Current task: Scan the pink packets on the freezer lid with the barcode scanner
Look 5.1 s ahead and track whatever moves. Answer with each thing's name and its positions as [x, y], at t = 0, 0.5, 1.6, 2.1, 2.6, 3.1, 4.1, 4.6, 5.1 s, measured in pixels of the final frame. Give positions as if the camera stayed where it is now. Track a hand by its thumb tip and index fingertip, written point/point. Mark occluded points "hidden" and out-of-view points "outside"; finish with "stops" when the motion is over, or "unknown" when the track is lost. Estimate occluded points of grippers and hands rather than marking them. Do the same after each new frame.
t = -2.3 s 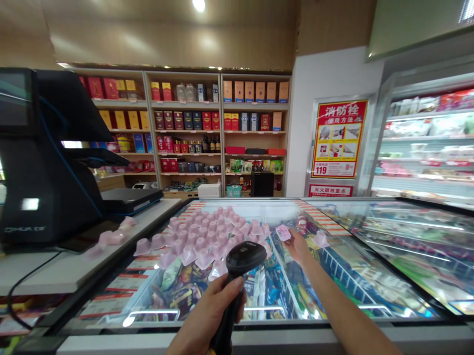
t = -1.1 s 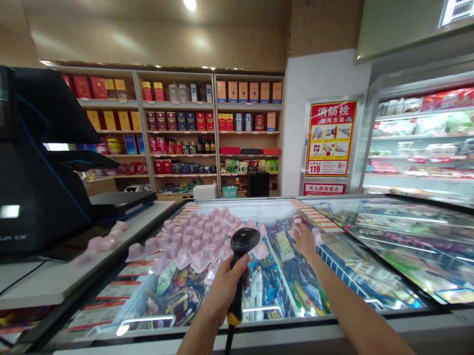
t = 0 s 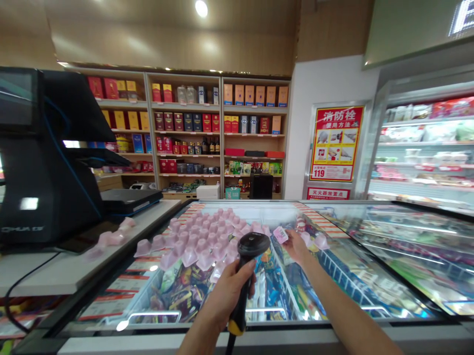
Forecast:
black barcode scanner: [247, 268] [244, 264] [238, 269] [241, 267] [247, 269] [231, 268] [240, 279] [241, 271] [235, 265]
pink jelly cup: hidden hidden [270, 230] [273, 230] [283, 231] hidden hidden hidden hidden
pink jelly cup: hidden hidden hidden hidden hidden hidden [272, 230] [287, 235] hidden
left hand: [255, 261]/[254, 275] [252, 256]/[251, 272] [249, 264]/[247, 275] [249, 259]/[249, 275] [258, 265]/[256, 277] [240, 259]/[238, 274] [249, 274]/[248, 284] [251, 262]/[249, 275] [244, 257]/[243, 271]
right hand: [285, 230]/[284, 231] [287, 232]/[285, 230] [277, 224]/[276, 227] [280, 225]/[278, 229] [283, 229]/[283, 226] [287, 233]/[287, 227] [276, 224]/[277, 223] [288, 232]/[287, 225] [286, 230]/[286, 222]

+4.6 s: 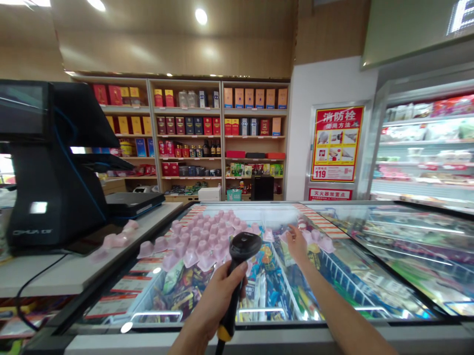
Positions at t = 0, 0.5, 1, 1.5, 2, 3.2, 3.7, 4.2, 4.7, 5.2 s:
black barcode scanner: [238, 270] [233, 265] [233, 275] [234, 280] [225, 273] [225, 278] [230, 276] [221, 269] [219, 275] [229, 278]
pink jelly cup: [268, 236] [268, 236] [273, 232] [269, 230] [278, 240] hidden hidden hidden hidden hidden
left hand: [248, 262]/[246, 275] [242, 258]/[241, 271] [242, 269]/[240, 280] [244, 274]/[243, 284] [235, 265]/[233, 281] [236, 271]/[233, 283] [241, 271]/[239, 284] [231, 260]/[230, 274] [228, 268]/[225, 281] [238, 274]/[235, 285]
right hand: [287, 233]/[287, 226] [286, 231]/[285, 223] [280, 230]/[276, 230] [275, 227]/[274, 228] [283, 239]/[280, 231] [274, 229]/[274, 232] [276, 232]/[277, 231] [273, 238]/[271, 229] [263, 239]/[261, 232] [276, 232]/[276, 233]

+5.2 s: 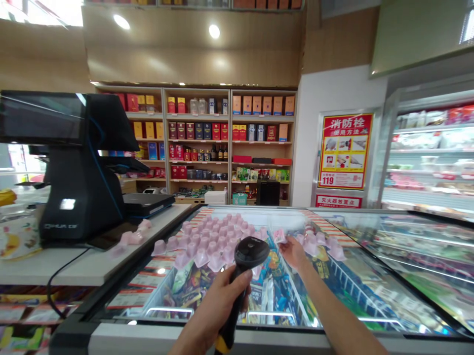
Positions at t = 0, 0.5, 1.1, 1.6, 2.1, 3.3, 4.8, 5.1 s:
black barcode scanner: [244, 275] [245, 268] [230, 269] [229, 278] [240, 279] [225, 275] [223, 276] [218, 278]
pink jelly cup: [279, 236] [283, 246] hidden hidden hidden hidden hidden hidden
pink jelly cup: hidden hidden hidden [259, 250] [280, 238] [285, 240] hidden hidden
left hand: [253, 271]/[249, 282] [255, 262]/[251, 275] [240, 262]/[238, 276] [239, 270]/[236, 282] [250, 272]/[247, 284] [235, 268]/[232, 281] [232, 269]/[231, 282] [228, 270]/[226, 284]
right hand: [285, 237]/[285, 237] [284, 244]/[281, 237] [273, 245]/[271, 240] [259, 253]/[258, 248] [285, 238]/[287, 239] [281, 242]/[282, 236] [282, 243]/[281, 237] [251, 246]/[243, 239]

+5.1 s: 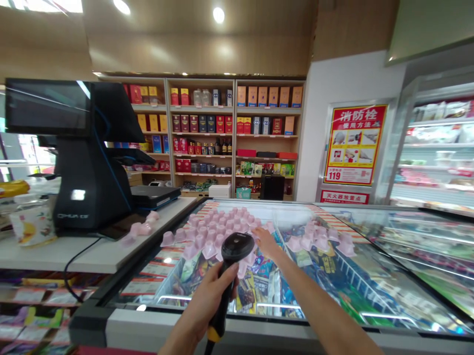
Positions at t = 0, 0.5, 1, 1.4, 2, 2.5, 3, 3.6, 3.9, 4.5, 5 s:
black barcode scanner: [230, 270] [245, 275] [250, 271] [238, 266] [230, 271] [247, 276] [245, 268] [232, 265] [227, 269] [248, 272] [248, 266]
pink jelly cup: hidden hidden hidden hidden hidden [277, 232] [282, 237] [293, 239] [293, 239] hidden hidden
pink jelly cup: hidden hidden hidden hidden hidden hidden hidden hidden [252, 239] [274, 230] [281, 239]
left hand: [239, 263]/[237, 276] [256, 270]/[253, 281] [261, 264]/[257, 276] [246, 259]/[244, 271] [240, 263]/[237, 275] [257, 269]/[253, 282] [253, 261]/[251, 273] [240, 258]/[239, 270] [236, 260]/[236, 274] [257, 266]/[255, 276] [257, 259]/[255, 273]
right hand: [258, 239]/[250, 232] [284, 229]/[282, 227] [285, 233]/[284, 230] [293, 238]/[289, 236] [265, 236]/[264, 231] [281, 226]/[281, 229] [281, 233]/[281, 228] [267, 235]/[265, 229] [248, 240]/[246, 236] [283, 226]/[279, 228] [281, 235]/[279, 229]

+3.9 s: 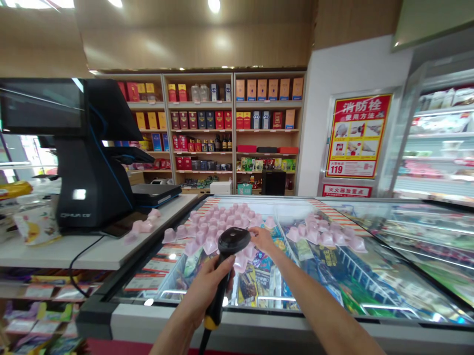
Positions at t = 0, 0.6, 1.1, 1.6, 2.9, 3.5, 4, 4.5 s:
black barcode scanner: [226, 264] [247, 267] [247, 261] [236, 258] [238, 268] [231, 258] [230, 270] [237, 267]
pink jelly cup: [253, 235] [274, 225] [281, 234] hidden hidden hidden hidden hidden
pink jelly cup: hidden hidden hidden hidden [254, 255] [254, 255] [264, 236] hidden
left hand: [235, 256]/[235, 270] [256, 261]/[254, 271] [256, 254]/[254, 268] [246, 252]/[244, 264] [247, 262]/[246, 274] [239, 250]/[238, 260] [239, 261]/[238, 272] [247, 259]/[245, 271]
right hand: [248, 235]/[246, 232] [283, 221]/[279, 223] [282, 230]/[279, 224] [288, 226]/[287, 223] [274, 225]/[272, 223] [272, 228]/[271, 222] [269, 229]/[266, 227] unknown

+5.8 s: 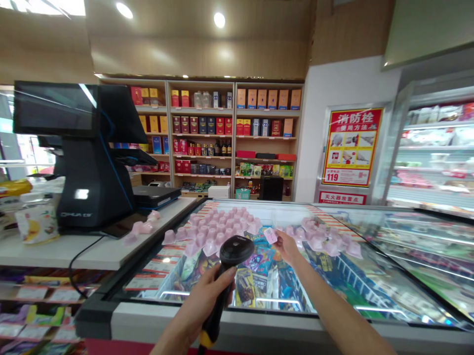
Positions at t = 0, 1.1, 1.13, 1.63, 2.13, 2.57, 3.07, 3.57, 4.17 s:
black barcode scanner: [226, 274] [224, 259] [224, 259] [217, 260] [231, 260] [237, 257] [240, 245] [235, 253] [229, 260]
pink jelly cup: hidden hidden hidden [250, 226] [266, 226] [276, 228] hidden hidden hidden
pink jelly cup: hidden hidden hidden hidden hidden hidden hidden [262, 223] [271, 232]
left hand: [238, 268]/[234, 279] [234, 253]/[231, 266] [233, 253]/[230, 265] [224, 253]/[222, 265] [239, 256]/[237, 268] [246, 249]/[243, 261] [248, 238]/[246, 248] [243, 246]/[241, 259] [238, 252]/[236, 263]
right hand: [276, 231]/[274, 232] [275, 234]/[270, 232] [275, 234]/[270, 233] [251, 229]/[250, 223] [269, 222]/[267, 221] [274, 225]/[273, 222] [264, 222]/[261, 217] [268, 220]/[266, 222] [271, 232]/[268, 227]

